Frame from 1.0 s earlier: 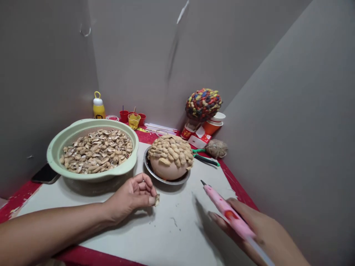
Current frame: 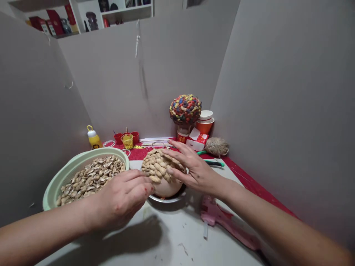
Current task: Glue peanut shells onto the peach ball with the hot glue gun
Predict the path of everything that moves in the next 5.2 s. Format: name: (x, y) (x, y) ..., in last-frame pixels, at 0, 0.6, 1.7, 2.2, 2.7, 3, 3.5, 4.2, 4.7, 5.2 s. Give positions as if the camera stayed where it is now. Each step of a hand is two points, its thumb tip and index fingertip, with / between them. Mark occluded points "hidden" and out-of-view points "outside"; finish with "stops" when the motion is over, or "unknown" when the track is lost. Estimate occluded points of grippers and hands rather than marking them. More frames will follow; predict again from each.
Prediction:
peach ball covered with peanut shells: (164, 174) (164, 174) (164, 174) (164, 174) (164, 174) (164, 174) (165, 173) (166, 170) stops
left hand: (146, 193)/(154, 198) (164, 205)/(168, 200) (166, 197)/(168, 193) (166, 199)/(168, 195) (172, 250)/(178, 229) (154, 199)/(151, 173) (155, 169)/(152, 153) (159, 172)/(155, 157) (161, 168)/(154, 151) (170, 165)/(163, 149)
right hand: (168, 169)/(161, 152) (162, 162)/(157, 149) (163, 164)/(157, 151) (164, 164)/(157, 152) (163, 164)/(158, 151) (177, 172)/(173, 164) (164, 185)/(163, 183) (168, 182)/(166, 181) (176, 184)/(174, 183) (176, 183)/(174, 182)

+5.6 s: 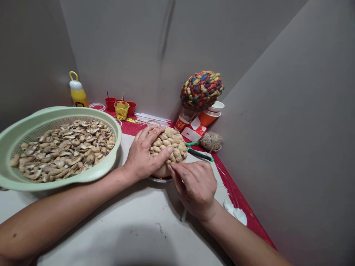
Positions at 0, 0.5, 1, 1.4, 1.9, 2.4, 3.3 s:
left hand: (170, 148)/(166, 130) (169, 146)/(165, 127) (164, 151)/(155, 124) (161, 164)/(152, 130) (163, 163)/(155, 129) (163, 162)/(157, 129) (188, 208)/(191, 175)
right hand: (173, 168)/(171, 167) (195, 165)/(194, 157) (178, 152)/(180, 131) (179, 152)/(181, 131) (179, 152)/(180, 132) (179, 152)/(180, 132) (202, 194)/(208, 149)

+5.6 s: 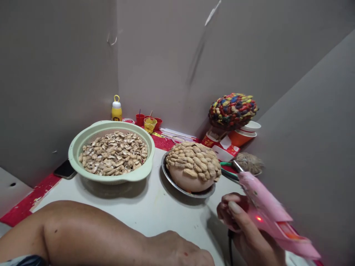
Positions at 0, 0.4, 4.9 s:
pink hot glue gun: (267, 207) (280, 215) (284, 222)
left hand: outside outside (116, 149)/(120, 147)
right hand: (232, 199)/(228, 202) (237, 211)/(233, 212) (242, 215)/(234, 213)

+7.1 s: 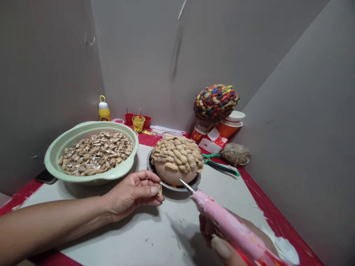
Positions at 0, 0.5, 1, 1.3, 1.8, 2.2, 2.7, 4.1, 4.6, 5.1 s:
pink hot glue gun: (233, 229) (217, 220) (205, 213) (199, 198) (246, 171) (215, 202) (211, 211) (206, 212) stops
peanut shell: (160, 191) (156, 191) (156, 189) (154, 186) (159, 188) (171, 180) stops
left hand: (162, 192)/(158, 183) (156, 191)/(153, 182) (158, 190)/(152, 182) (156, 188)/(147, 182) (162, 188)/(152, 183) (172, 179)/(160, 174) (171, 180)/(160, 174) (171, 184)/(163, 178) (171, 182)/(162, 175) (170, 181)/(161, 174)

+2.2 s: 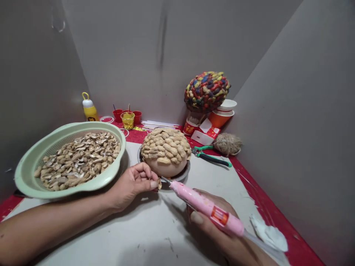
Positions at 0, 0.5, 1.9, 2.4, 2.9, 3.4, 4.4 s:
pink hot glue gun: (204, 206) (201, 216) (196, 216) (196, 215) (197, 215) stops
right hand: (189, 213)/(195, 222) (185, 222)/(197, 228) (179, 216)/(191, 225) stops

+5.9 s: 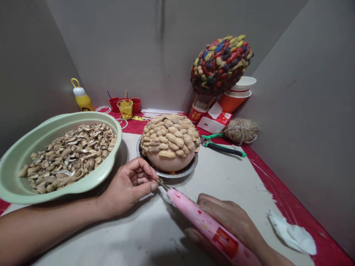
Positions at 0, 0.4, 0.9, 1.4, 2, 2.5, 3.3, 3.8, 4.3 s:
pink hot glue gun: (208, 225) (207, 225) (207, 225) (207, 223) (207, 223) (207, 224) (228, 189) (225, 196) (225, 196)
peanut shell: (159, 181) (159, 180) (159, 178) (158, 177) (157, 176) (158, 176) (160, 218) (146, 166) hidden
left hand: (160, 184)/(149, 177) (159, 183)/(148, 176) (158, 181)/(147, 173) (157, 180)/(146, 172) (158, 180)/(146, 172) (158, 178)/(146, 171) (157, 218)/(137, 209) (140, 182)/(140, 201) (161, 156)/(162, 167)
right hand: (184, 223)/(203, 231) (184, 219)/(203, 230) (185, 219)/(202, 229) (186, 220)/(204, 229) (185, 219)/(204, 230) (185, 220)/(203, 230) (228, 194)/(237, 197) (215, 164)/(205, 142) (167, 128)/(164, 112)

